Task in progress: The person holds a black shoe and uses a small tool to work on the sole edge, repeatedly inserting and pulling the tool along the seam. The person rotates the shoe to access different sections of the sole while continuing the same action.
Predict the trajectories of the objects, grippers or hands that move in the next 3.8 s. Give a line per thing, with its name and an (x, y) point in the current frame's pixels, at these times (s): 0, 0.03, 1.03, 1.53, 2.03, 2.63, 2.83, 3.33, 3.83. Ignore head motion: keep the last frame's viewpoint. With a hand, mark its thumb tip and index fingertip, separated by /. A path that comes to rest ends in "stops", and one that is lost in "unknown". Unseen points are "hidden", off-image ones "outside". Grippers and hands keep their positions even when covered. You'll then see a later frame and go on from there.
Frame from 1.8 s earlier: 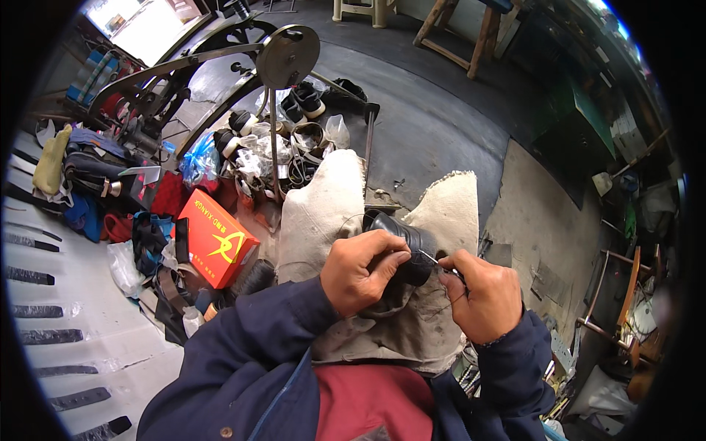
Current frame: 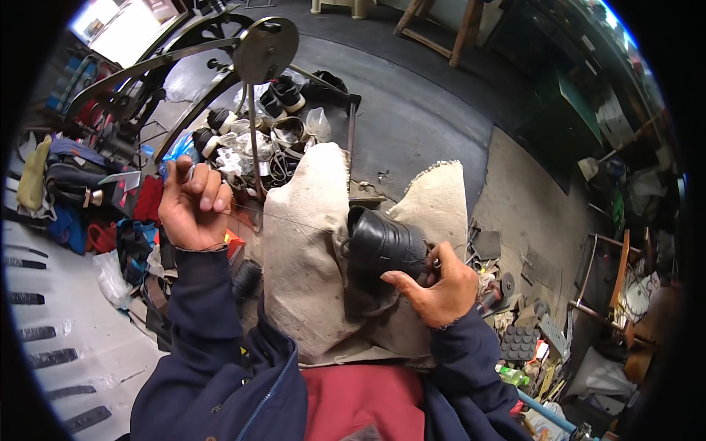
small stitching awl: (430, 266) (430, 267) (427, 282) (443, 282) (496, 259) (411, 265) stops
thin dark thread: (289, 220) (290, 219) hidden hidden (445, 239) hidden hidden hidden hidden
left hand: (168, 165)/(186, 162) (169, 162)/(187, 162) (182, 225)/(181, 228) (387, 285)/(376, 251) (389, 257)/(394, 235) (380, 251)/(387, 232) (382, 251)/(390, 233) (383, 253)/(391, 232) (385, 258)/(391, 239)
right hand: (391, 274)/(435, 272) (390, 274)/(433, 275) (390, 276)/(420, 289) (414, 276)/(433, 285) (481, 251)/(479, 251) (423, 293)/(418, 257) (422, 297)/(414, 261) (410, 289)/(408, 257) (413, 285)/(407, 259)

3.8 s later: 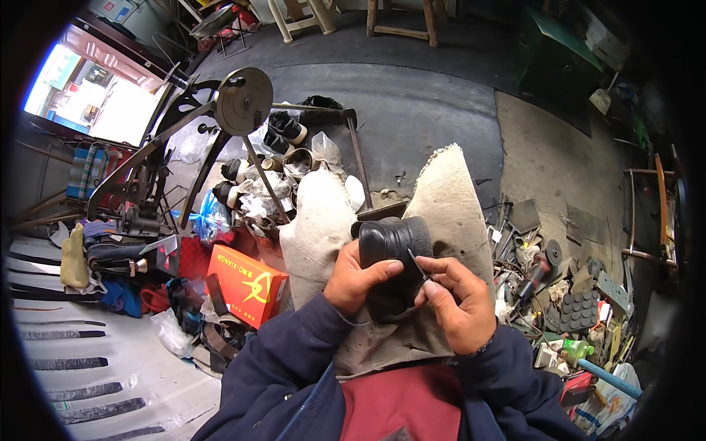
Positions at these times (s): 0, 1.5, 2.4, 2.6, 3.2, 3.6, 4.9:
black leather shoe: (394, 244) (390, 238) (387, 220) (387, 220) (388, 217) (390, 222) (411, 223)
small stitching awl: (422, 272) (511, 227) (412, 245) (410, 246) (414, 237) (421, 241) (432, 246)
left hand: (397, 266)/(401, 245) (400, 265)/(399, 237) (392, 233)/(391, 214) unknown
right hand: (429, 287)/(419, 262) (503, 229)/(502, 229) (431, 272)/(415, 241) (431, 273)/(414, 242) (434, 265)/(413, 235) (446, 255)/(418, 232) (435, 253)/(424, 243)

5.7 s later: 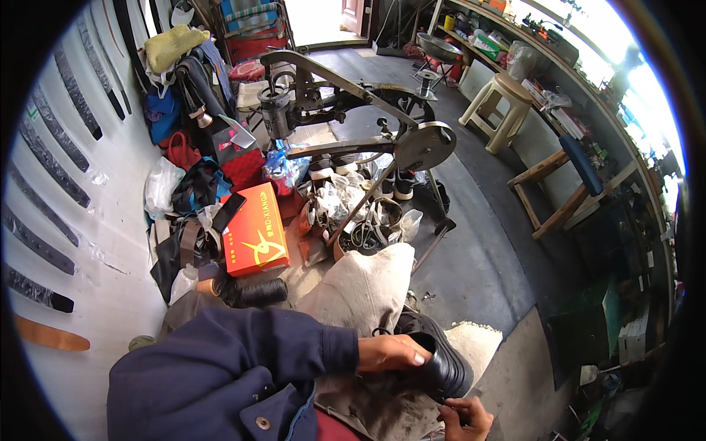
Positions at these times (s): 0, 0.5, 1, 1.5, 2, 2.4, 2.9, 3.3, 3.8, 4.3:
black leather shoe: (439, 359) (451, 370) (449, 361) (447, 360) (443, 360) (448, 357) (443, 358) (439, 356) (430, 344) (431, 343)
small stitching awl: (452, 409) (459, 403) (458, 398) (458, 391) (457, 392) (463, 389) (461, 384) (460, 380) (459, 375) (453, 379)
left hand: (421, 368)/(437, 378) (426, 342)/(422, 349) (442, 361)/(452, 366) (440, 368)/(456, 363) (432, 364)/(448, 364) (431, 360)/(448, 364) (442, 344)/(449, 352) (445, 347)/(451, 349) (407, 338)/(407, 327) (365, 222)/(360, 243)
right hand: (442, 406)/(445, 399) (446, 402)/(453, 394) (450, 391)/(457, 388) (451, 384)/(457, 385) (433, 380)/(455, 382) (440, 375)/(460, 384) (454, 403)/(464, 389) (496, 415)/(477, 416) (421, 362)/(451, 373) (421, 361)/(447, 375)

